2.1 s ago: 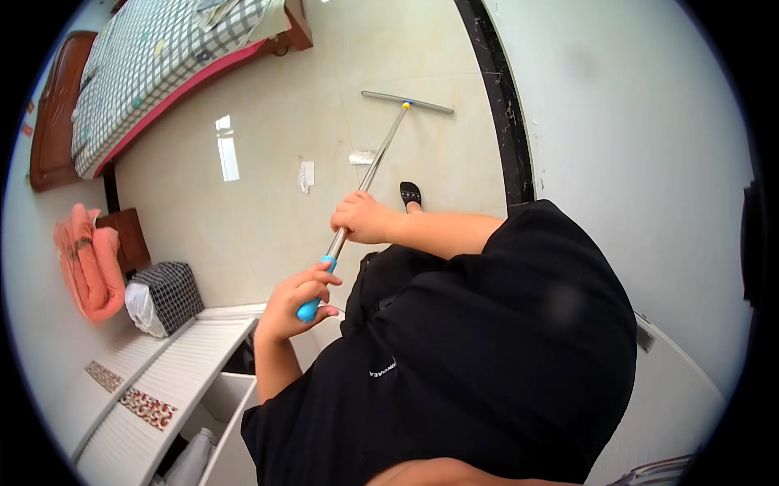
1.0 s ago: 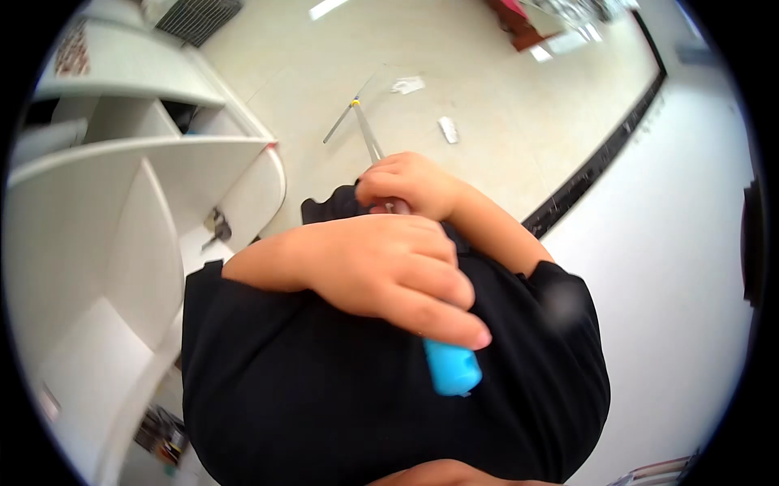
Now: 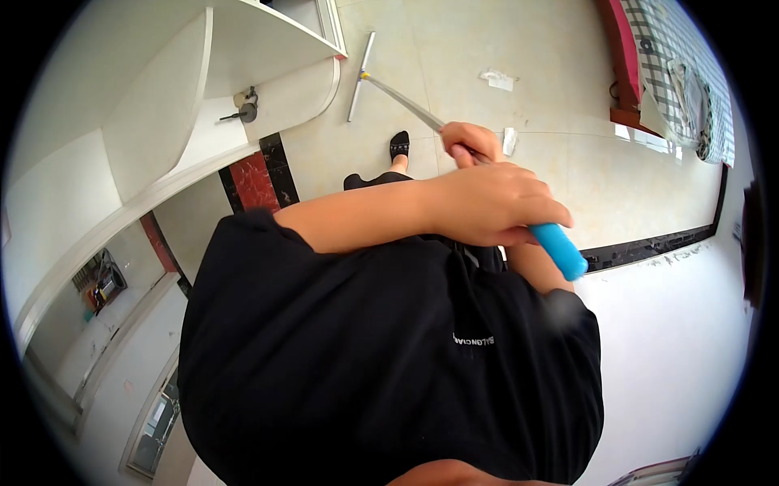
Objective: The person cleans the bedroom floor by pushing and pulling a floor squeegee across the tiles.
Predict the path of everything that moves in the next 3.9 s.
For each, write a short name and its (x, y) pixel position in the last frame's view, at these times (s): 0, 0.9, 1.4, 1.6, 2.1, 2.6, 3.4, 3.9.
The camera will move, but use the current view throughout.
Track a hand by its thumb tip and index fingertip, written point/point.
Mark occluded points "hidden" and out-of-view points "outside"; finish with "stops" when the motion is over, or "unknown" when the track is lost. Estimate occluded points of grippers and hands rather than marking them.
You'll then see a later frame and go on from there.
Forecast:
floor squeegee with blue grip: (428, 119) (600, 195) (568, 110) (481, 57) (538, 93) (598, 177) (495, 260) (449, 294)
crumpled white tissue: (497, 80) (497, 80) (497, 80) (497, 80) (497, 80) (497, 80) (521, 161) (474, 195)
folded white tissue: (509, 141) (509, 141) (509, 141) (509, 141) (509, 141) (509, 141) (509, 141) (494, 208)
left hand: (528, 242)/(568, 225) (556, 257)/(569, 247) (509, 230)/(523, 217) (488, 223)/(501, 208) (485, 208)/(494, 190) (531, 221)/(539, 210) (482, 210)/(495, 211) (480, 206)/(490, 204)
right hand: (453, 143)/(450, 144) (629, 226)/(625, 231) (598, 120)/(592, 123) (491, 60)/(492, 67) (551, 107)/(551, 110) (607, 198)/(602, 200) (484, 299)/(480, 294) (440, 346)/(433, 341)

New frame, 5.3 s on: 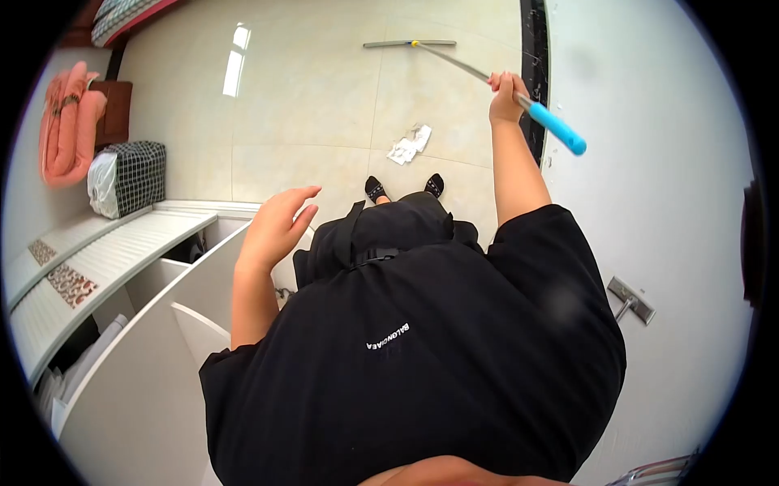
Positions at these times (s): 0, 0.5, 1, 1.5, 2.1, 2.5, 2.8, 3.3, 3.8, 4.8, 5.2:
floor squeegee with blue grip: (477, 74) (505, 199) (484, 173) (564, 133) (535, 63) (550, 92) (567, 146) (488, 236) (452, 290) (549, 199) (555, 229)
crumpled white tissue: (403, 151) (403, 151) (424, 155) (424, 154) (424, 154) (424, 154) (424, 154) (424, 154) (399, 184) (410, 188) (414, 190)
folded white tissue: (420, 137) (420, 137) (432, 156) (421, 151) (414, 148) (414, 148) (414, 148) (414, 148) (414, 204) (420, 199) (422, 197)
left hand: (314, 208)/(316, 189) (378, 174)/(386, 159) (496, 317)/(580, 247) (582, 292)/(580, 254) (533, 141)/(535, 126) (538, 179)/(546, 160) (550, 231)/(547, 202) (432, 323)/(419, 313) (373, 416)/(358, 402) (523, 267)/(526, 260) (521, 298)/(529, 300)
right hand: (505, 72)/(499, 86) (540, 234)/(529, 243) (473, 202)/(482, 181) (470, 142)/(484, 145) (495, 80)/(494, 76) (510, 109)/(516, 106) (517, 148)/(522, 143) (426, 224)/(432, 217) (379, 289)/(379, 281) (513, 194)/(512, 186) (505, 221)/(505, 216)

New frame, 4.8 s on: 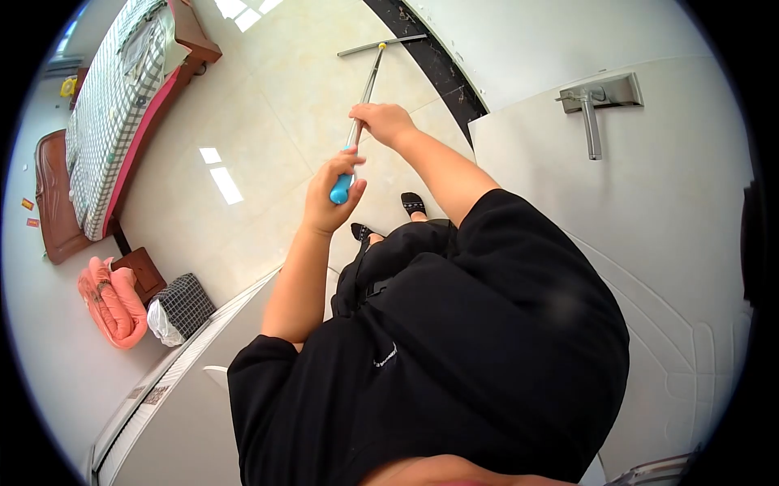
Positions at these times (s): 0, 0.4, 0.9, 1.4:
floor squeegee with blue grip: (366, 96) (372, 117) (359, 204) (260, 232)
left hand: (365, 180)/(353, 173) (329, 217)/(332, 213) (264, 357)/(262, 352) (309, 368)/(287, 351)
right hand: (362, 122)/(354, 117) (353, 152)/(348, 148) (321, 262)/(303, 254) (289, 253)/(273, 252)

